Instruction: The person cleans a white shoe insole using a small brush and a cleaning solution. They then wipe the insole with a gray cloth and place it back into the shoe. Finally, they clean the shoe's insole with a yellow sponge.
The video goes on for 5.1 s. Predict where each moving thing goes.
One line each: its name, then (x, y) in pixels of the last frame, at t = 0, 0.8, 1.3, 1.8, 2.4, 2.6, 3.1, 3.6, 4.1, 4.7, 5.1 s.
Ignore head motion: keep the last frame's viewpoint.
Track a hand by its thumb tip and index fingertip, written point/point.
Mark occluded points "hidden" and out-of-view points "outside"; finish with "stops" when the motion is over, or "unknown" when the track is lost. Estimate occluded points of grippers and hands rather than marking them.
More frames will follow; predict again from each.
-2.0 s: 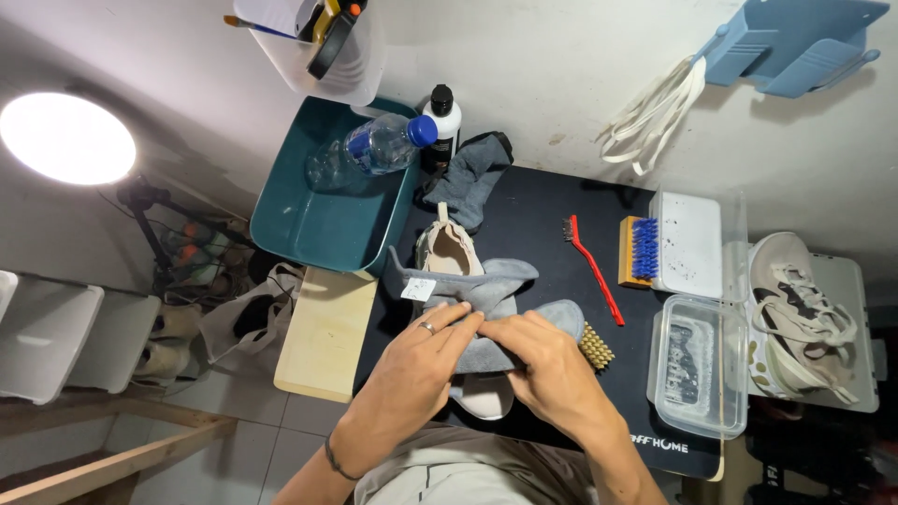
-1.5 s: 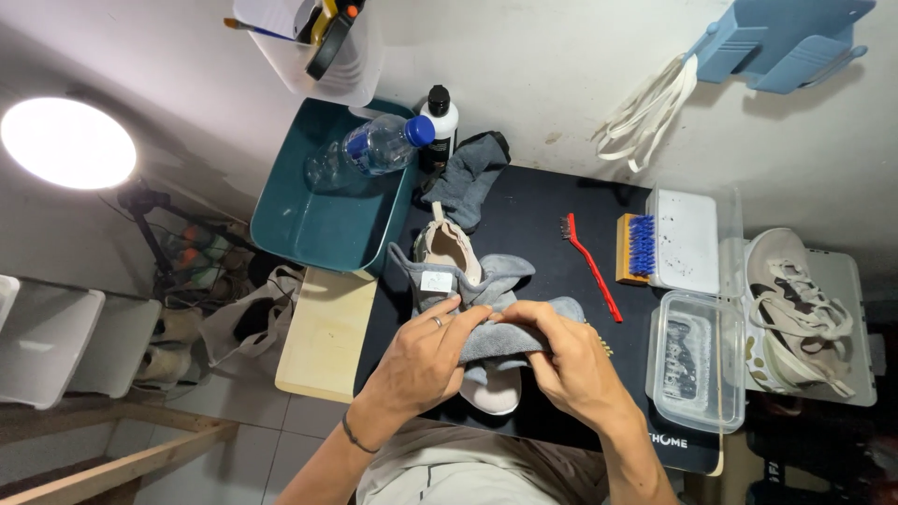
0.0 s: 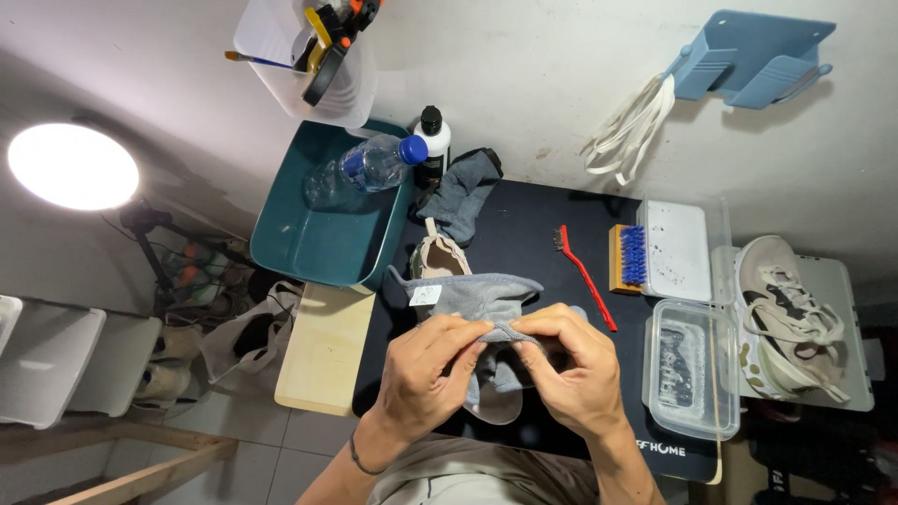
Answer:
left hand: (479, 338)/(486, 325) (480, 366)/(489, 331) (438, 362)/(450, 354) (445, 364)/(467, 352) (436, 374)/(466, 347) (444, 373)/(470, 351) (442, 381)/(470, 350) (452, 377)/(485, 320) (435, 370)/(478, 335) (456, 345)/(485, 331) (463, 347)/(488, 332)
right hand: (513, 339)/(514, 330) (506, 341)/(497, 328) (514, 346)/(510, 355) (514, 355)/(498, 357) (540, 375)/(490, 345) (511, 342)/(502, 344) (536, 368)/(493, 346) (530, 362)/(510, 338) (526, 336)/(515, 340) (529, 340)/(530, 342) (530, 339)/(542, 344)

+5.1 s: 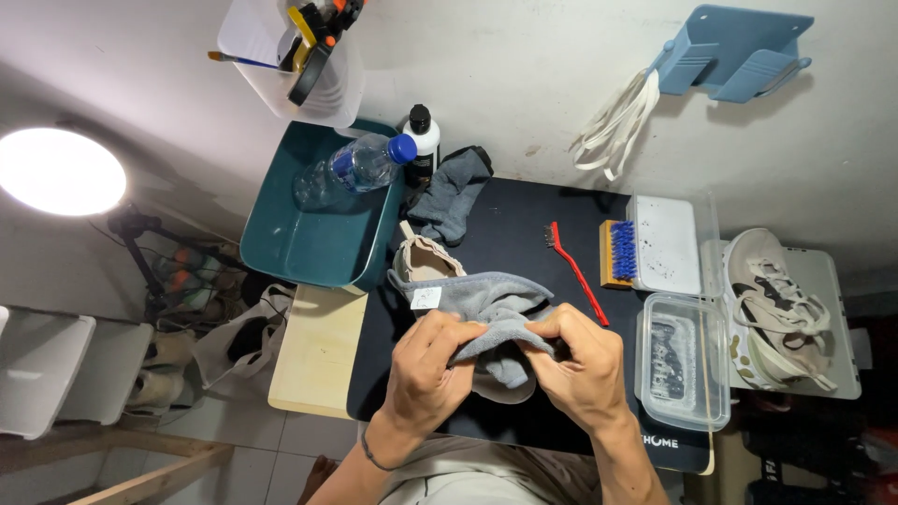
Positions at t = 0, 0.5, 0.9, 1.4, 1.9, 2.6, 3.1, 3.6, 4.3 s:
gray microfiber cloth: (491, 320) (493, 319) (493, 324) (486, 324) (498, 328) (487, 325) (453, 345) (446, 348) (468, 329)
unlaced beige sneaker: (464, 316) (466, 316) (464, 315) (460, 313) (440, 295) (432, 295) (414, 306) (406, 308) (443, 315)
left hand: (454, 344)/(479, 328) (498, 338)/(476, 336) (485, 331)/(466, 334) (473, 313)/(477, 298) (470, 312)/(480, 296) (459, 317)/(468, 302) (451, 339)/(451, 320) (439, 345)/(442, 326) (451, 357)/(461, 348)
right hand: (521, 334)/(532, 339) (517, 327)/(533, 332) (512, 321)/(520, 323) (500, 311)/(494, 321) (498, 212)/(497, 200) (494, 214)/(502, 220) (359, 204)/(367, 209) (355, 211)/(364, 211) (478, 345)/(482, 321)

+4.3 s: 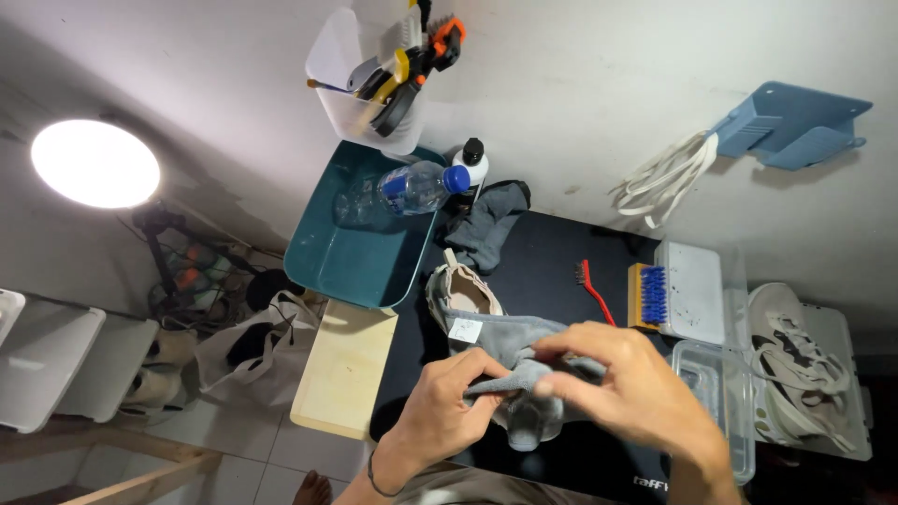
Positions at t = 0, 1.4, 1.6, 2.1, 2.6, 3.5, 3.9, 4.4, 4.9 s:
gray microfiber cloth: (516, 365) (519, 379) (526, 376) (524, 373) (525, 374) (525, 379) (527, 383) (540, 378) (596, 269)
unlaced beige sneaker: (488, 348) (496, 367) (501, 368) (498, 367) (499, 367) (502, 366) (501, 363) (508, 369) (506, 371)
left hand: (493, 390)/(507, 383) (457, 406)/(498, 391) (498, 385)/(511, 372) (505, 386)/(499, 380) (510, 382)/(495, 381) (493, 366)/(490, 370) (503, 366)/(493, 376) (530, 340)/(533, 328) (475, 302)/(491, 276)
right hand: (531, 384)/(531, 358) (543, 400)/(534, 397) (554, 396)/(529, 381) (548, 378)/(548, 383) (524, 386)/(535, 394) (539, 370)/(525, 367) (535, 355)/(547, 389) (561, 359)/(551, 356) (625, 257)/(629, 238)

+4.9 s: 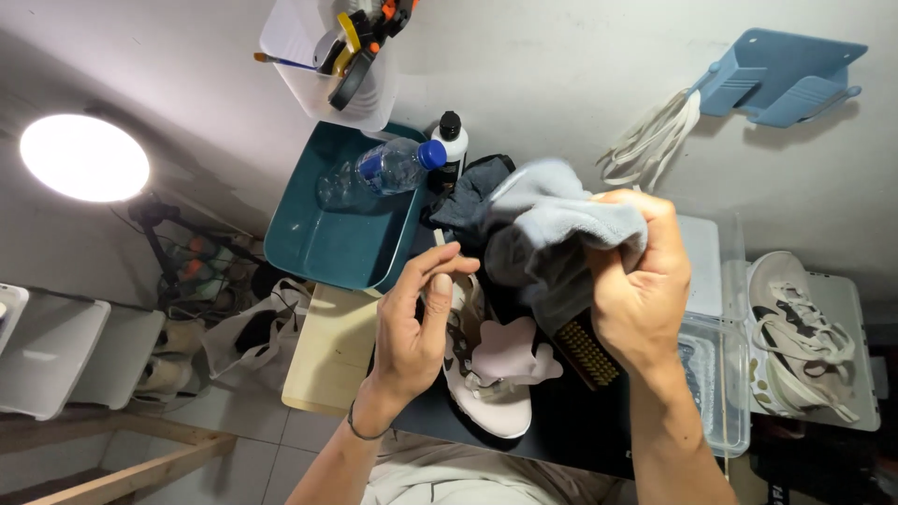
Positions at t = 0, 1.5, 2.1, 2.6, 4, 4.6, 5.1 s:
gray microfiber cloth: (558, 236) (513, 228) stops
beige shoe insole: hidden (472, 322) (468, 321) (467, 317) hidden hidden (449, 324)
left hand: (440, 276)/(458, 249) (509, 399)/(491, 300) (487, 419)/(487, 407) (475, 444)/(473, 444) (491, 334)/(481, 339) (472, 336)/(467, 343) (417, 303)/(420, 277)
right hand: (596, 223)/(598, 202) (521, 360)/(501, 362) (515, 418)/(514, 395) (566, 426)/(528, 421) (532, 328)/(535, 319) (500, 354)/(520, 347) (504, 355)/(484, 328)

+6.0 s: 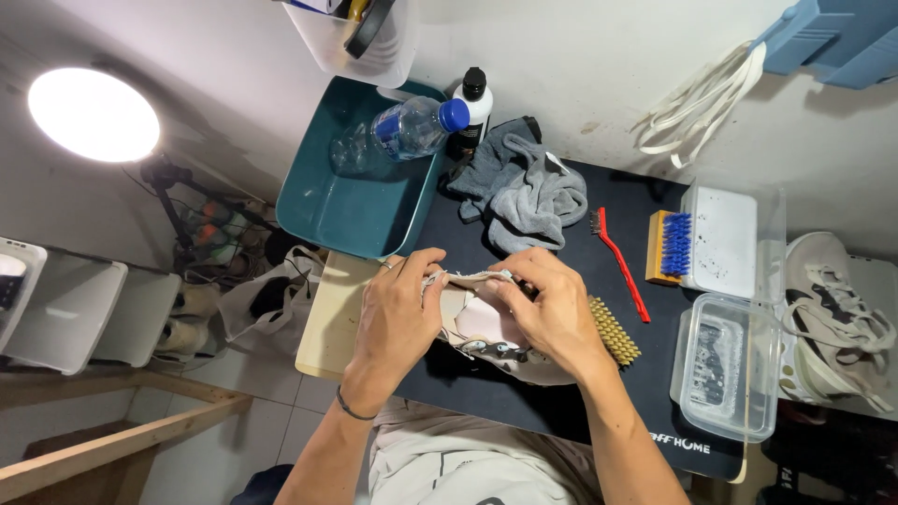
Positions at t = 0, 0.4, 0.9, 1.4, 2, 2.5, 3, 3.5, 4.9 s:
unlaced beige sneaker: (488, 323) (500, 336) (520, 334) (512, 335) (502, 319) (498, 308) (487, 301) (486, 317) (495, 316)
wooden brush with yellow bristles: (610, 331) (610, 331) (610, 331) (610, 331) (610, 331) (610, 331) (610, 331) (602, 323) (596, 277)
small red brush: (622, 262) (622, 262) (622, 262) (622, 262) (622, 262) (622, 262) (622, 262) (622, 262) (765, 265)
beige shoe insole: (456, 309) hidden hidden hidden hidden (518, 306) (492, 295) (485, 314) (492, 310)
left hand: (441, 281)/(443, 256) (461, 290)/(433, 234) (465, 291)/(501, 264) (495, 282)/(518, 273) (481, 273)/(502, 253) (454, 261)/(489, 248) (446, 268)/(476, 240) (436, 290)/(492, 275) (455, 275)/(512, 276)
right hand: (488, 284)/(486, 274) (530, 269)/(523, 287) (580, 276)/(562, 293) (548, 287)/(560, 299) (575, 316)/(546, 302) (543, 408)/(545, 407) (595, 394)/(598, 412) (597, 341)/(614, 300) (776, 279)/(776, 277)

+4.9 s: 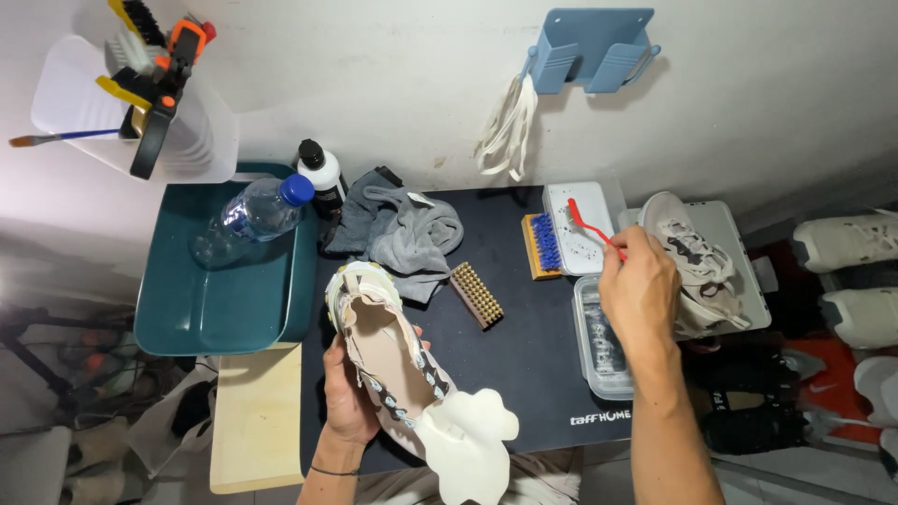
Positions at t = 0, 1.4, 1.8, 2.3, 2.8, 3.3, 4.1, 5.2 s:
unlaced beige sneaker: (391, 362) (391, 360) (391, 359) (388, 360) (395, 361) (400, 361) (404, 350) (402, 344)
wooden brush with yellow bristles: (477, 295) (477, 295) (479, 285) (489, 255) (482, 258) stops
small red brush: (606, 240) (597, 260) stops
beige shoe insole: (387, 358) (388, 351) (387, 351) (387, 353) hidden hidden hidden (473, 315)
left hand: (338, 337)/(401, 317) (337, 330)/(400, 312) (337, 329)/(400, 313) (330, 325)/(376, 306) (356, 337)/(386, 300) (370, 345)/(391, 302) (382, 341)/(376, 303) (358, 327)/(396, 300)
right hand: (615, 250)/(615, 248) (530, 292)/(534, 283) (478, 305)/(493, 264) (479, 283)/(501, 249) (415, 340)/(406, 311) (408, 333)/(397, 308) (410, 341)/(411, 315) (508, 290)/(511, 280)

